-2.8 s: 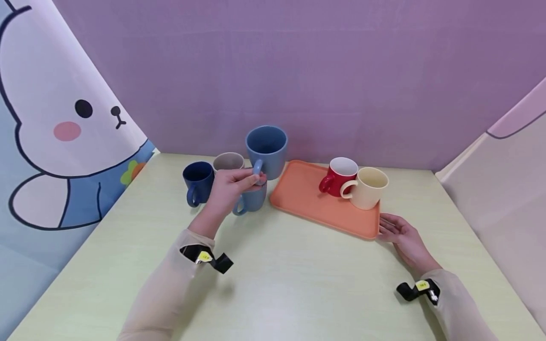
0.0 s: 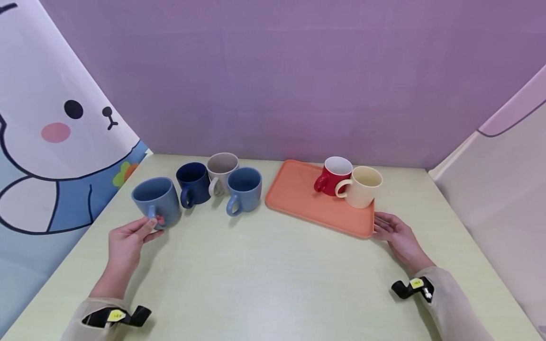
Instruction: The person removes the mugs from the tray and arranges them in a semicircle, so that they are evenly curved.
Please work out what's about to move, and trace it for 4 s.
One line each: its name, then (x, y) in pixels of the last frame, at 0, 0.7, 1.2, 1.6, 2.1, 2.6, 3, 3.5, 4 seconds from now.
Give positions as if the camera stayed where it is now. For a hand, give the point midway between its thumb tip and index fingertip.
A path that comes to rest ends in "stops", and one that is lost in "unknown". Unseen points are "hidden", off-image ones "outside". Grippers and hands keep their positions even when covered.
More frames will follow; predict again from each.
left hand: (156, 217) (162, 222) (165, 223) (150, 214) (150, 195) (208, 182) (256, 182) (292, 183) (306, 183)

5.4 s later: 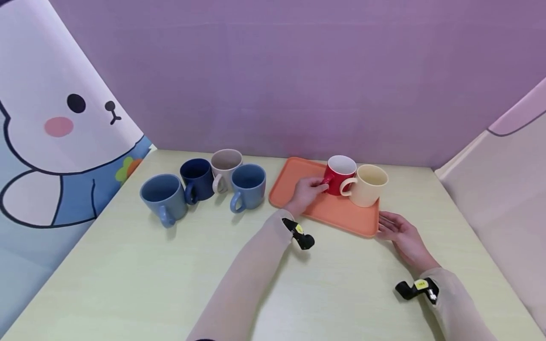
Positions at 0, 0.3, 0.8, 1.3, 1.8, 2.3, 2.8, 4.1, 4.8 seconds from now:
red mug with white interior: (340, 175) (335, 177) (324, 174) (318, 166) (297, 159) (265, 152) (227, 157) (113, 205) (134, 231)
left hand: (327, 184) (323, 186) (314, 183) (306, 177) (285, 172) (251, 170) (212, 177) (89, 228) (108, 253)

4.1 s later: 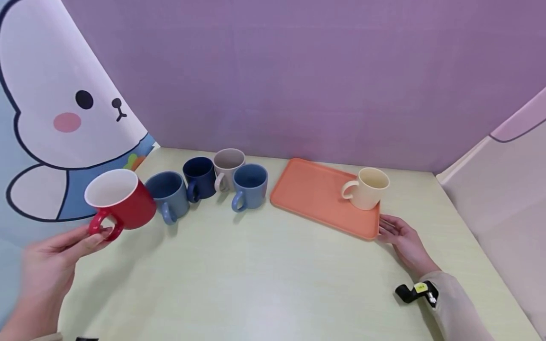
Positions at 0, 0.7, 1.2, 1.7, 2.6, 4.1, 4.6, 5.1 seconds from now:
red mug with white interior: (120, 200) (139, 227) (154, 232) (166, 230) stops
left hand: (95, 223) (112, 248) (130, 254) (146, 251) (144, 252) (183, 181) (234, 179) (278, 186)

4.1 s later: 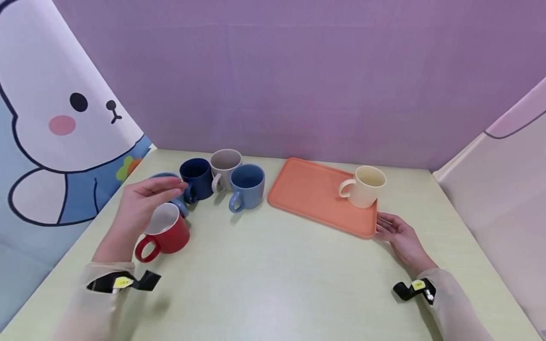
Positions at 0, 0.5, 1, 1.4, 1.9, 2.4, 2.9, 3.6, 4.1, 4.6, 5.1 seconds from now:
cream mug: (367, 187) (367, 187) (367, 187) (367, 187) (367, 187) (367, 187) (367, 187) (363, 191) (357, 188) (341, 189) (322, 198)
left hand: (179, 182) (230, 180) (275, 186) (298, 188) (317, 183) (334, 184) (350, 185) (350, 199) (341, 196) (326, 198) (306, 208)

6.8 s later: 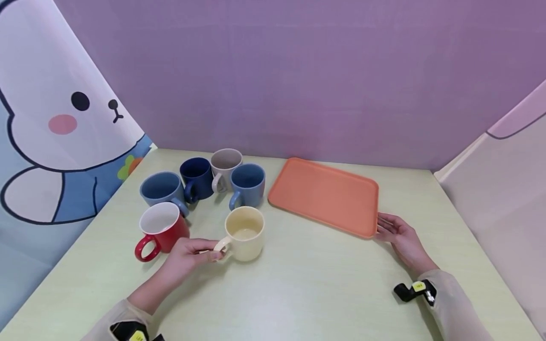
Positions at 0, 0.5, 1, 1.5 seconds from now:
cream mug: (245, 234) (223, 239) (200, 242) (191, 242)
left hand: (221, 250) (199, 258) (176, 261) (168, 264)

